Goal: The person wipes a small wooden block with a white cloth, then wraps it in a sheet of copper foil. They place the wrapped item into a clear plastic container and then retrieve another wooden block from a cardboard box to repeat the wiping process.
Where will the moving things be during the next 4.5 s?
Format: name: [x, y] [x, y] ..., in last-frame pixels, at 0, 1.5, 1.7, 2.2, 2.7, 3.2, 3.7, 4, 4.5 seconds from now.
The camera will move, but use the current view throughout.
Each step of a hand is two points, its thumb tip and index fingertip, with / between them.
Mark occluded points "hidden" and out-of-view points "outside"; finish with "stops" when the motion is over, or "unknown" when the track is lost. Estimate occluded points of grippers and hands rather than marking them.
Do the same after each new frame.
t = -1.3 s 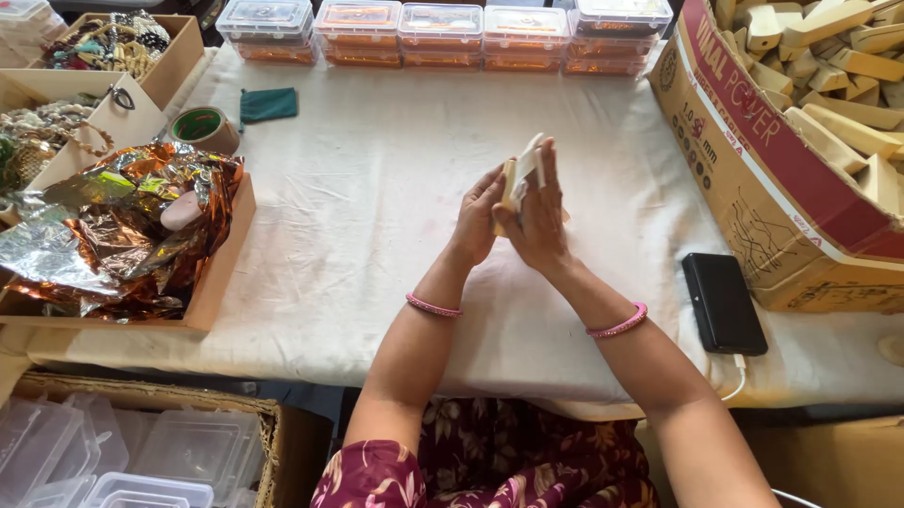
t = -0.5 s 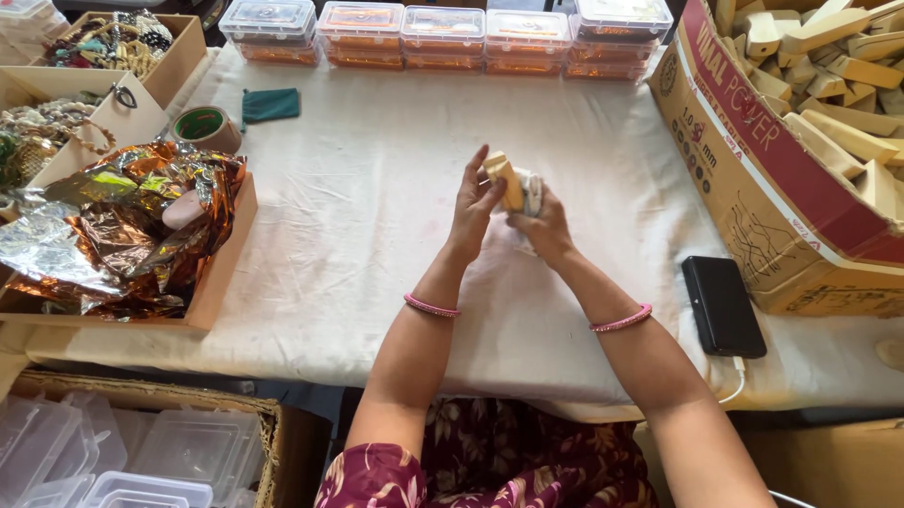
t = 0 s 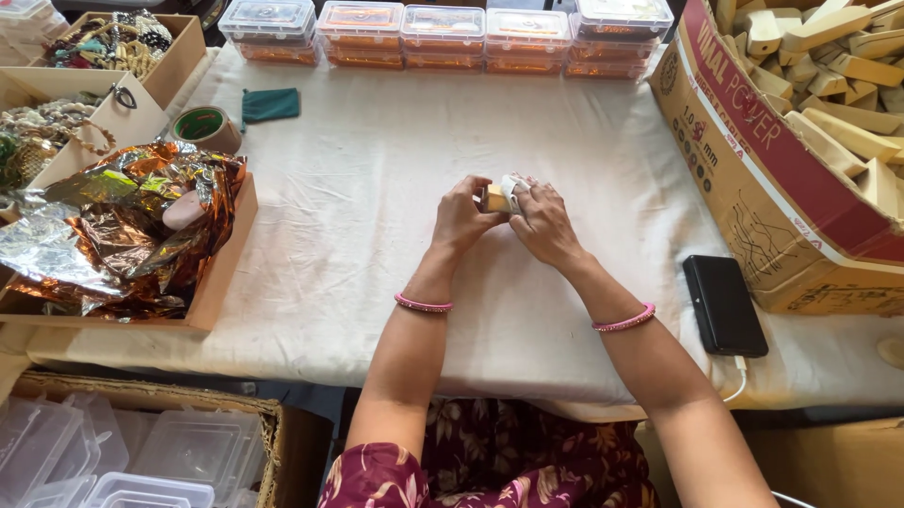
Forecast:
small wooden block: [500, 199] [529, 210] [507, 208] [486, 180] [494, 182] [527, 199] [499, 208] [506, 215] [534, 210]
white cloth: [516, 190] [568, 176] [520, 197] [491, 181] [486, 185] [542, 203] [505, 177] [523, 176] [548, 190]
left hand: [510, 214]/[489, 181] [534, 222]/[528, 181] [508, 219]/[493, 168] [477, 172]/[480, 159] [485, 178]/[506, 167] [536, 207]/[532, 179] [486, 184]/[509, 171] [499, 185]/[515, 171] [537, 198]/[538, 180]
right hand: [517, 215]/[516, 181] [571, 168]/[576, 163] [512, 206]/[513, 190] [484, 224]/[492, 176] [474, 238]/[479, 186] [559, 168]/[535, 171] [493, 214]/[494, 186] [507, 208]/[529, 163] [559, 175]/[546, 183]

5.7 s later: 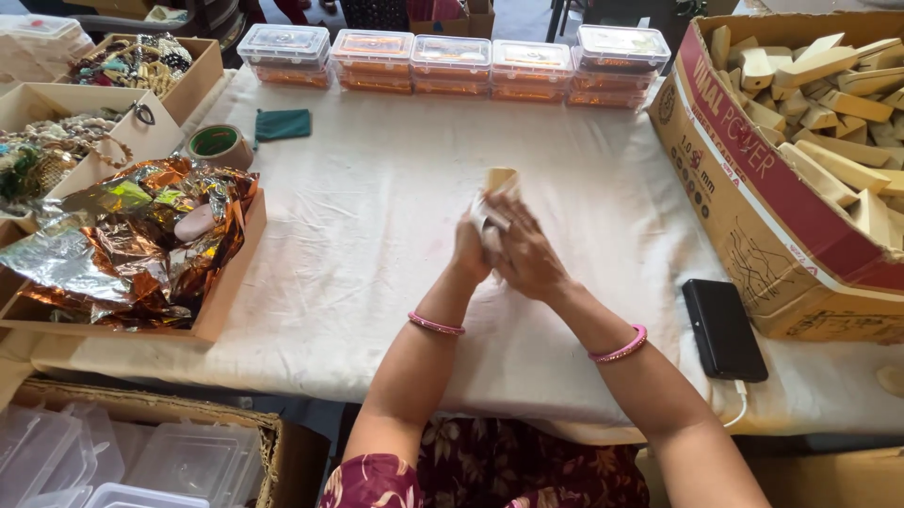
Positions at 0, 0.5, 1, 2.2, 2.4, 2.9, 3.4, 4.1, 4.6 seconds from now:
small wooden block: [496, 195] [518, 227] [482, 194] [499, 241] [483, 224] [479, 209] [477, 214] [486, 217] [492, 211]
white cloth: [487, 219] [531, 209] [495, 207] [509, 208] [507, 204] [490, 194] [503, 196] [517, 193] [532, 186]
left hand: [476, 196]/[504, 190] [522, 244]/[512, 185] [475, 189]/[477, 179] [501, 255]/[490, 202] [484, 239]/[473, 191] [490, 215]/[476, 191] [487, 233]/[461, 173] [494, 237]/[477, 169] [632, 471]/[639, 473]
right hand: [491, 245]/[487, 206] [532, 207]/[543, 178] [495, 242]/[489, 216] [512, 234]/[511, 205] [516, 226]/[508, 212] [495, 211]/[496, 198] [502, 217]/[499, 212] [494, 222]/[492, 208] [508, 206]/[509, 198]

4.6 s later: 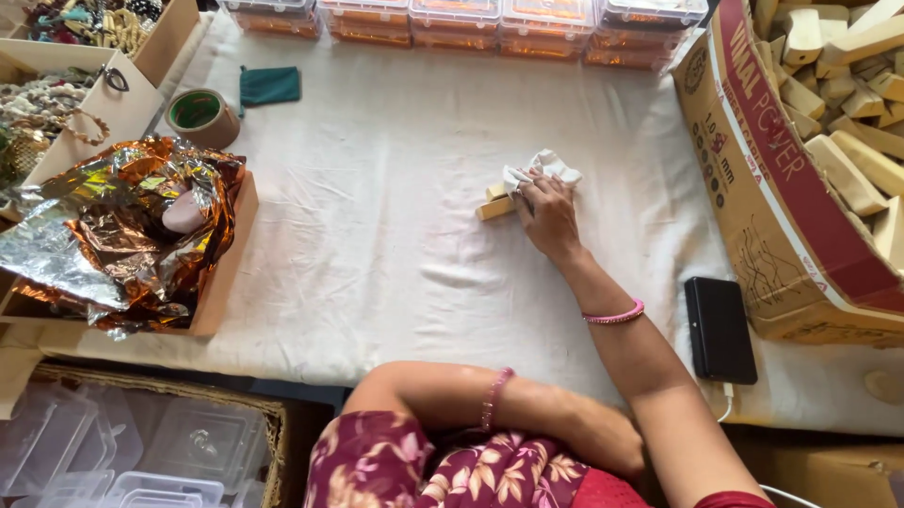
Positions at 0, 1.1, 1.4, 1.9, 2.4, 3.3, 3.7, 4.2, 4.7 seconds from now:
white cloth: [544, 174] [540, 172] [541, 172] [542, 176] [557, 175] [532, 162] [514, 178] [502, 182] [536, 163]
left hand: [623, 475]/[629, 475] outside outside [620, 481]/[632, 491] [524, 237]/[519, 149] [502, 173]/[520, 168] [513, 184]/[527, 170] [501, 179]/[517, 171] [515, 186]/[529, 176]
right hand: [516, 195]/[517, 185] [512, 195]/[515, 184] [513, 195]/[516, 183] [514, 199]/[515, 188] [532, 187]/[538, 175] [513, 194]/[515, 180] [496, 208]/[497, 190] [490, 215]/[503, 179] [527, 182]/[541, 149]

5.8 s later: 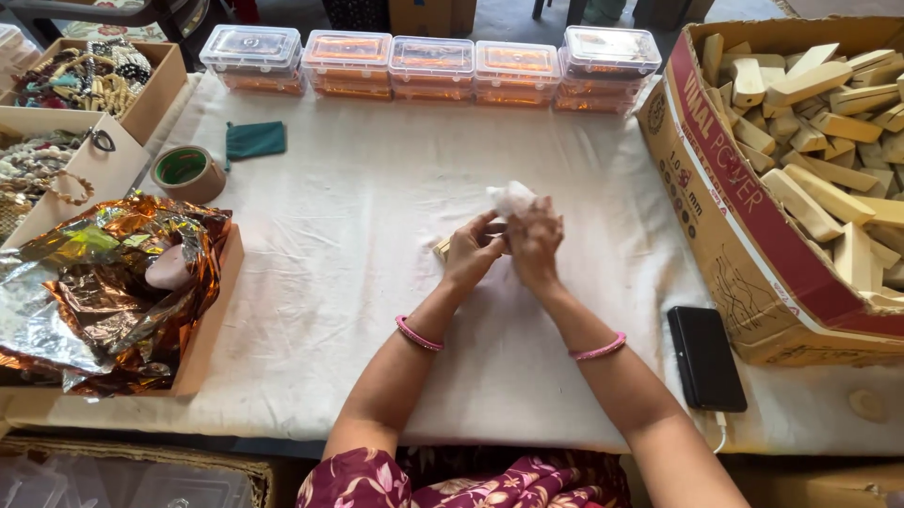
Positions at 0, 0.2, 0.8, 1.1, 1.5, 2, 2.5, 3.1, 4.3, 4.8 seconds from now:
small wooden block: [473, 237] [484, 226] [480, 234] [486, 231] [487, 235] [486, 231] [486, 222] [513, 223] [494, 223] [490, 236]
white cloth: [513, 202] [504, 202] [513, 224] [515, 225] [518, 228] [520, 232] [494, 223] [538, 230] [554, 212] [503, 210]
left hand: [504, 234]/[502, 212] [506, 230]/[506, 215] [486, 226]/[494, 218] [502, 235]/[492, 209] [504, 245]/[491, 204] [492, 248]/[470, 198] [470, 237]/[458, 206] [522, 233]/[511, 203] [497, 238]/[488, 207] [503, 253]/[473, 188]
right hand: [512, 215]/[514, 204] [509, 224]/[518, 194] [512, 234]/[500, 226] [516, 235]/[506, 223] [517, 236]/[509, 227] [515, 240]/[505, 234] [501, 247]/[486, 231] [550, 207]/[548, 197] [578, 204]/[572, 200] [512, 238]/[500, 222]

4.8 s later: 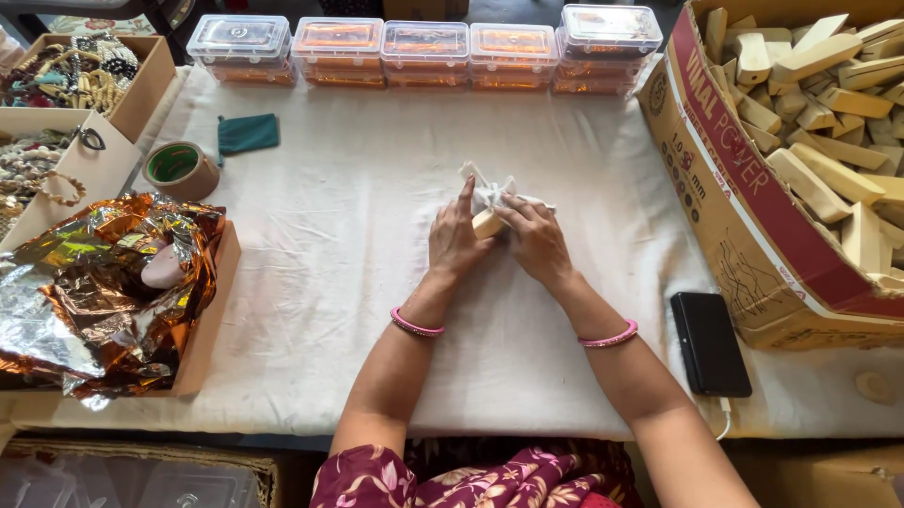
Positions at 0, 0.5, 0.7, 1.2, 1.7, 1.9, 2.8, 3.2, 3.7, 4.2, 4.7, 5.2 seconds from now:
small wooden block: [487, 223] [496, 219] [472, 203] [495, 208] [492, 207] [488, 206] [500, 249] [493, 236] [484, 221] [498, 259] [485, 219] [500, 227]
white cloth: [500, 196] [513, 199] [505, 203] [537, 202] [522, 218] [528, 207] [494, 187] [495, 197] [511, 252] [519, 247] [484, 225] [513, 207]
left hand: [501, 240]/[469, 174] [505, 228]/[484, 193] [464, 193]/[471, 177] [503, 214]/[481, 188] [507, 226]/[460, 171] [501, 222]/[479, 196] [501, 218]/[515, 211] [474, 224]/[487, 201] [473, 203]/[484, 186] [508, 231]/[524, 215] [483, 234]/[496, 199] [504, 221]/[495, 177]
right hand: [509, 225]/[497, 209] [523, 217]/[520, 202] [494, 228]/[494, 216] [550, 199]/[545, 200] [529, 199]/[527, 194] [533, 198]/[534, 190] [511, 217]/[508, 205] [454, 263]/[447, 228] [522, 217]/[521, 225] [522, 204]/[529, 194] [463, 254]/[470, 209] [535, 198]/[500, 196]

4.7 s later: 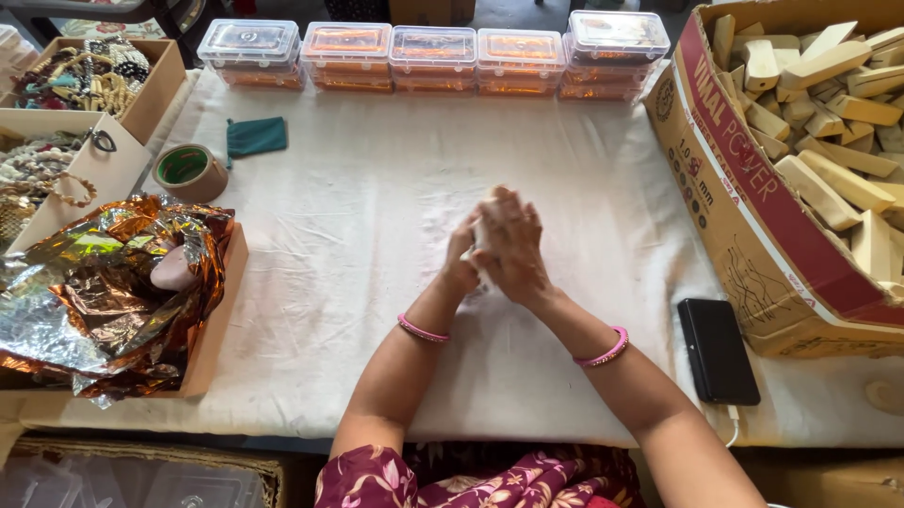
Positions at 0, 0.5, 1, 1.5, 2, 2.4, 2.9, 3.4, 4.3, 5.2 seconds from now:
small wooden block: [489, 223] [504, 231] [507, 230] [502, 234] [497, 237] [493, 240] [510, 223] [497, 236] stops
white cloth: [487, 229] [516, 211] [530, 202] [515, 219] [516, 214] [508, 219] [499, 221] [493, 213] [499, 221] [506, 221]
left hand: [487, 237]/[500, 203] [507, 225]/[499, 182] [507, 241]/[509, 212] [479, 232]/[477, 186] [487, 237]/[470, 183] [486, 239]/[470, 185] [501, 249]/[475, 186] [508, 254]/[475, 184] [497, 242]/[474, 184] [507, 247]/[475, 182]
right hand: [467, 257]/[474, 212] [538, 203]/[503, 200] [544, 216]/[535, 202] [492, 244]/[484, 232] [491, 238]/[484, 229] [495, 233]/[484, 221] [506, 231]/[493, 219] [519, 224]/[504, 212] [511, 228]/[503, 224] [518, 227]/[510, 224]

